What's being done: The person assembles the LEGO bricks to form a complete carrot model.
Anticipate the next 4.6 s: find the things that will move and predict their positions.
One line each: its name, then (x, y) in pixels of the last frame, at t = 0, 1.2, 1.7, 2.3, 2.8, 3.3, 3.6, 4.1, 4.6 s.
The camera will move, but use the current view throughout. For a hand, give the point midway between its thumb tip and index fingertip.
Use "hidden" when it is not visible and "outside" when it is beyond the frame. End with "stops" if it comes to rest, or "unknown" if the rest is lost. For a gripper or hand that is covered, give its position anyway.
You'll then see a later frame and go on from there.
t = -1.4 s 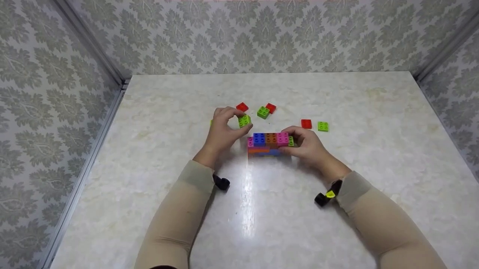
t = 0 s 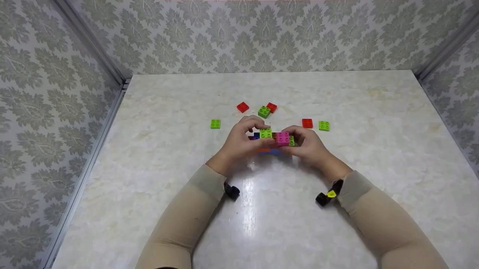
lime green square brick: (264, 112) (264, 112) (264, 112) (264, 112) (267, 111) (281, 111) (282, 121) (279, 132) (279, 134)
right hand: (276, 141) (284, 116) (268, 106) (262, 111) (262, 112) (276, 112) (278, 122) (274, 133) (272, 132)

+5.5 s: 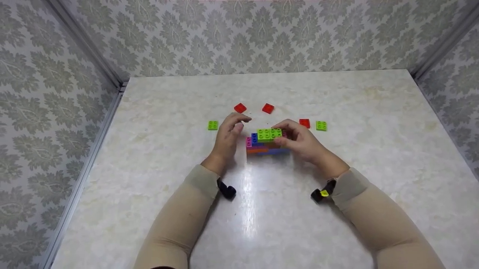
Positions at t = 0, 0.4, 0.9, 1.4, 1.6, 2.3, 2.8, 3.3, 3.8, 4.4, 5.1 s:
lime green flat square plate: (213, 126) (213, 125) (212, 125) (227, 119) (237, 127) (247, 128) (252, 133) (253, 133) (257, 133) stops
left hand: (245, 118) (209, 113) (210, 124) (226, 120) (236, 126) (249, 127) (255, 132) (256, 132) (259, 131) (260, 133) (262, 140)

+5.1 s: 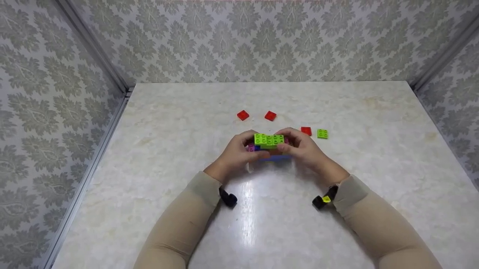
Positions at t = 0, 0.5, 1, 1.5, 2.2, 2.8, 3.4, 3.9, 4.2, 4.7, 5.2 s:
lime green flat square plate: (323, 134) (323, 134) (323, 134) (323, 132) (324, 125) (307, 128) (290, 138) (285, 138) stops
right hand: (272, 139) (315, 118) (317, 127) (314, 131) (314, 123) (299, 128) (282, 138) (276, 137) stops

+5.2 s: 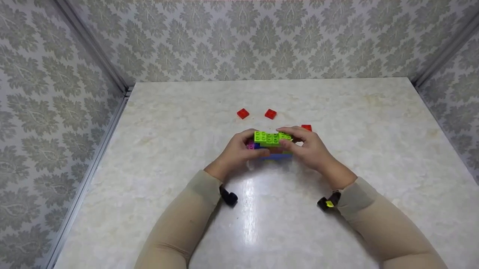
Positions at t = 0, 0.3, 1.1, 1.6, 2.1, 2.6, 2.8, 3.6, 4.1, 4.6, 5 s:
red flat square plate: (242, 114) (242, 114) (242, 114) (242, 114) (242, 114) (245, 111) (246, 108) (255, 112) (267, 122) (273, 135) (273, 136)
left hand: (264, 144) (265, 144) (261, 138) (239, 119) (236, 112) (240, 112) (241, 110) (252, 112) (264, 122) (269, 135) (269, 137)
right hand: (274, 135) (273, 136) (273, 144) stops

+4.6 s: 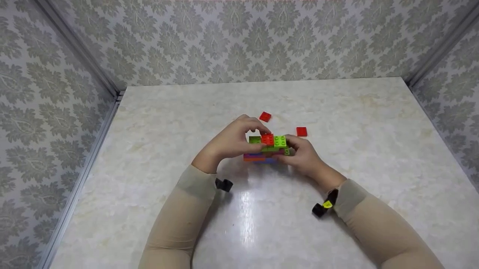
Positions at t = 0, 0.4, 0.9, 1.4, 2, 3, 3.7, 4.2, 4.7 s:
red flat square plate: (265, 117) (265, 117) (265, 117) (265, 117) (265, 117) (263, 120) (256, 121) (243, 123) (243, 129)
left hand: (264, 140) (264, 142) (265, 142) (265, 143) (262, 137) (260, 119) (255, 123) (244, 125) (241, 131)

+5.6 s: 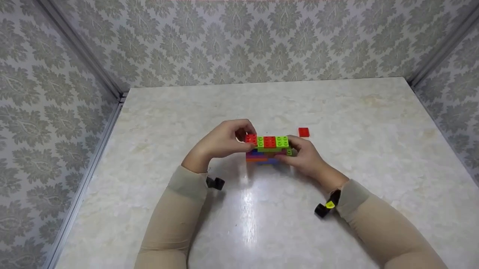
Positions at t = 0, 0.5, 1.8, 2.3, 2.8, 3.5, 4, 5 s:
red flat square plate: (304, 132) (304, 132) (304, 132) (304, 135) (302, 130) (295, 132) (289, 138) (288, 140)
left hand: (250, 141) (251, 142) (255, 152) stops
right hand: (270, 149) (270, 149) (303, 125) (298, 132) (294, 128) (286, 130) (282, 137) (280, 140)

